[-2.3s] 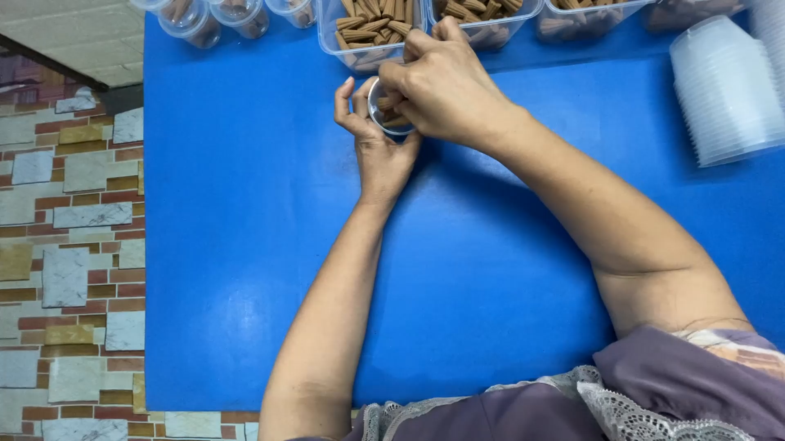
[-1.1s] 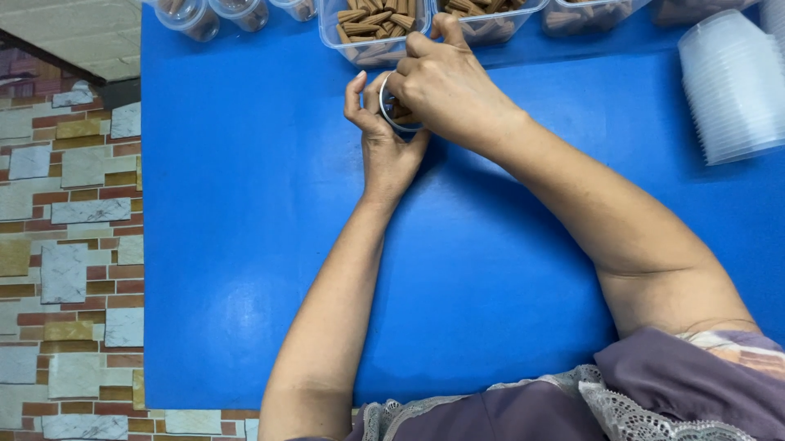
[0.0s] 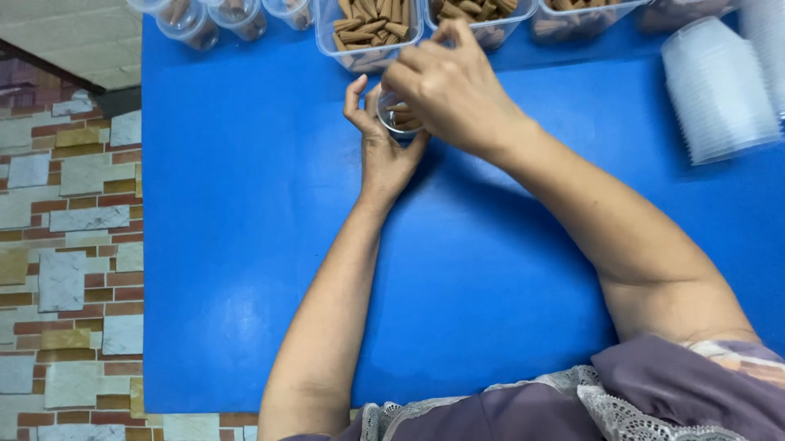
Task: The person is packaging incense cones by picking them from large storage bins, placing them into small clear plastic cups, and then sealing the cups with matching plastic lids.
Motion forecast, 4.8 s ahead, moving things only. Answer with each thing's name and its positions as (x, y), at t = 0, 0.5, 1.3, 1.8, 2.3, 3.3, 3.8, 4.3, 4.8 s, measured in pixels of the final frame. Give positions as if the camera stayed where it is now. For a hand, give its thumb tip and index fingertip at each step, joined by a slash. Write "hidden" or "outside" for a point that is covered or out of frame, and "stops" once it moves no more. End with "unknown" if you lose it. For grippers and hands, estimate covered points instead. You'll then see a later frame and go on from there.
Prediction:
small clear plastic cup: (402, 110) (536, 138) (615, 167) (633, 172) (604, 161) (593, 164) (590, 157) (595, 150) (534, 147)
round clear plastic lid: hidden hidden outside outside outside (602, 157) (591, 152) (597, 147) (532, 145)
bunch of brown incense cones: (404, 118) (532, 147) (609, 173) (624, 180) (596, 169) (589, 170) (585, 163) (592, 152) (531, 146)
left hand: (431, 120)/(368, 81) (555, 163)/(508, 107) (620, 195)/(604, 130) (631, 201)/(623, 136) (611, 195)/(583, 119) (580, 157)/(577, 121) (575, 145)/(580, 129) (580, 141)/(585, 119) (517, 122)/(530, 113)
right hand: (402, 72)/(402, 85) (615, 137)/(592, 135) outside outside outside (591, 192)/(623, 127) (601, 173)/(611, 127) (605, 167)/(617, 124) (562, 127)/(548, 114)

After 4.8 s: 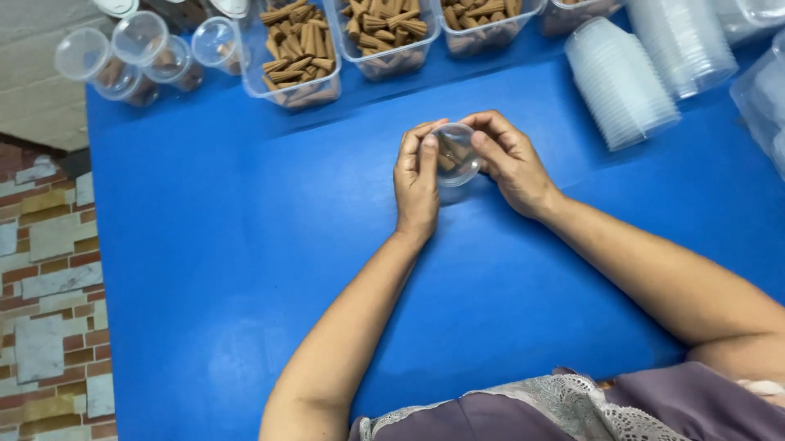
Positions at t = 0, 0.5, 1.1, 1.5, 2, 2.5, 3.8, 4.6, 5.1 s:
small clear plastic cup: (453, 156) (433, 152) (457, 128) (454, 134) (454, 123) (448, 122) (459, 129) (467, 125) (453, 145)
round clear plastic lid: (451, 154) (432, 152) (459, 126) (456, 133) (455, 121) (448, 120) (459, 128) (468, 125) (453, 147)
bunch of brown incense cones: (450, 156) (433, 152) (451, 129) (450, 133) (448, 120) (445, 123) (453, 128) (464, 122) (454, 141)
left hand: (429, 136)/(442, 126) (411, 125)/(421, 131) (438, 131)/(420, 107) (432, 125)/(434, 117) (434, 127)/(423, 104) (422, 125)/(421, 115) (441, 129)/(439, 116) (451, 132)/(441, 104) (436, 126)/(445, 124)
right hand: (475, 134)/(463, 124) (443, 124)/(434, 122) (478, 102)/(469, 96) (476, 104)/(465, 102) (478, 101)/(467, 95) (469, 115)/(458, 94) (483, 103)/(465, 96) (482, 100)/(471, 94) (471, 118)/(471, 119)

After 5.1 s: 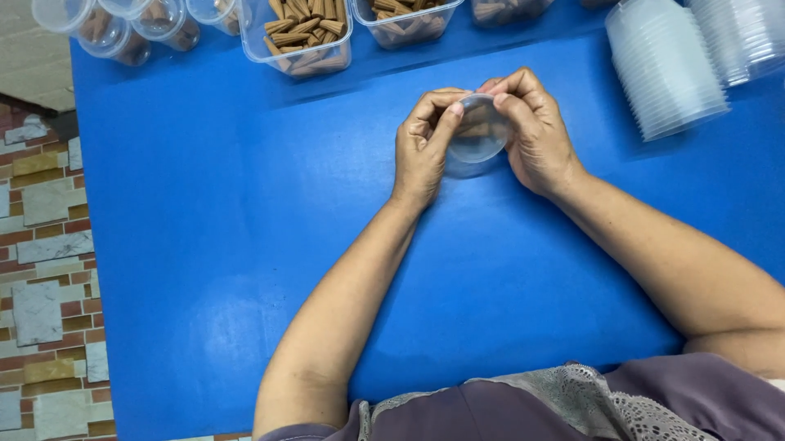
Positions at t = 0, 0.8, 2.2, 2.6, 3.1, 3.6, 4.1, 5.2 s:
small clear plastic cup: (475, 127) (475, 133) (479, 124) (479, 127) (499, 102) (462, 99) (167, 30) outside
round clear plastic lid: (475, 129) (475, 133) (479, 124) (479, 129) (500, 101) (464, 96) (163, 25) outside
bunch of brown incense cones: (476, 123) (475, 128) (476, 124) (474, 127) (492, 105) (455, 107) (175, 43) (203, 4)
left hand: (458, 104)/(468, 103) (467, 109)/(463, 107) (461, 105)/(467, 101) (463, 105)/(468, 102) (523, 154)/(479, 74) (478, 125)/(438, 78) (221, 28)/(155, 24) (231, 10)/outside
right hand: (497, 97)/(497, 98) (485, 101)/(479, 98) (499, 84)/(491, 92) (492, 90)/(491, 96) (521, 64)/(515, 69) (530, 65)/(496, 71) (482, 115)/(465, 102) (465, 133)/(454, 114)

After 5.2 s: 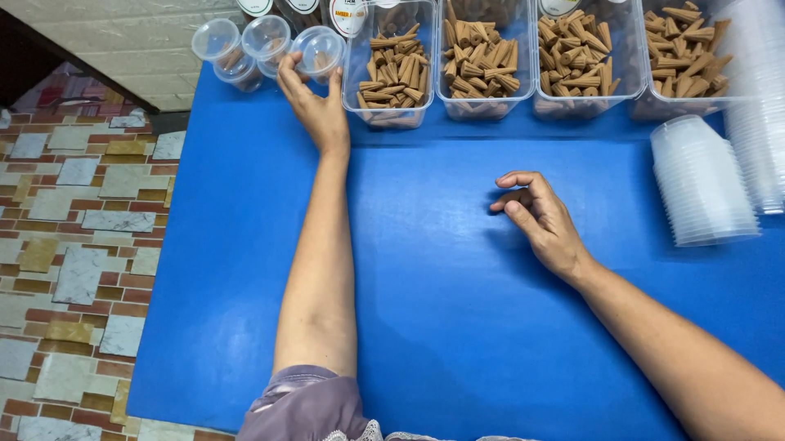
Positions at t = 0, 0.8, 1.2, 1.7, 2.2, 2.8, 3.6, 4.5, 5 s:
small clear plastic cup: (318, 55) (316, 39) stops
round clear plastic lid: (316, 51) (314, 34) stops
small clear plastic cup: hidden hidden hidden hidden hidden hidden (730, 237) (719, 235) (715, 286)
bunch of brown incense cones: (319, 61) (320, 49) stops
left hand: (337, 68)/(300, 53) (326, 61)/(316, 48) (327, 60)/(317, 42) (316, 90)/(304, 67) (487, 204)/(496, 192) (541, 246)/(558, 214) (531, 230)/(549, 196) (524, 232)/(538, 203) (532, 248)/(543, 204)
right hand: (509, 203)/(502, 185) (504, 207)/(498, 192) (502, 209)/(497, 194) (498, 212)/(494, 199) (494, 213)/(488, 203) (498, 217)/(488, 205) (560, 228)/(544, 225) (760, 232)/(753, 228) (739, 267)/(720, 252)

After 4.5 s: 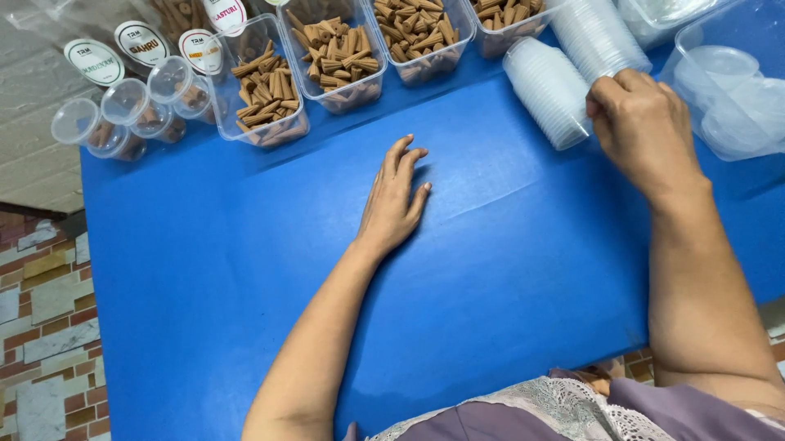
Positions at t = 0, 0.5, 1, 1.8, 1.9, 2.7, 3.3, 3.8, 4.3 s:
small clear plastic cup: (574, 125) (578, 166) (434, 190) (286, 170) (288, 167) (268, 155) (282, 156) (289, 156) (276, 158)
brown incense cone: hidden hidden hidden hidden hidden (249, 107) (291, 156) (296, 153) (279, 163)
left hand: (426, 186)/(425, 156) (437, 197)/(429, 155) (450, 212)/(429, 148) (323, 165)/(253, 160) (323, 163)/(251, 159) (301, 155)/(240, 151) (317, 154)/(248, 143) (325, 155)/(258, 141) (310, 155)/(246, 152)
right hand: (605, 111)/(597, 110) (592, 144)/(574, 138) (454, 166)/(450, 151) (392, 178)/(375, 158) (352, 163)/(334, 152) (251, 106)/(243, 106) (296, 146)/(292, 148) (303, 142)/(307, 151) (225, 128)/(250, 127)

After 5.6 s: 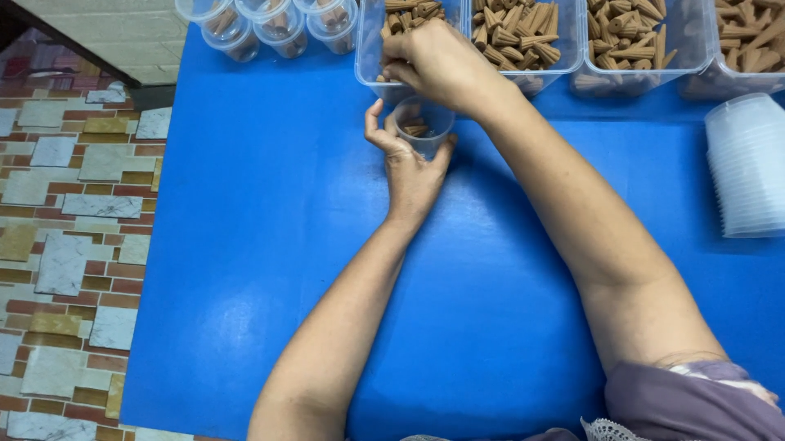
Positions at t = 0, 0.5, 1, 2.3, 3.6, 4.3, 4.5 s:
brown incense cone: (388, 71) (393, 52) (416, 123) (427, 131) hidden hidden (437, 130)
brown incense cone: hidden hidden hidden (429, 59) (423, 125) (426, 123) (430, 124)
right hand: (389, 70)/(397, 71) (400, 43)/(399, 45) (426, 120)/(434, 126) (393, 64)/(439, 71) (437, 126)/(428, 133) (436, 120)/(424, 128) (435, 91)/(422, 96)

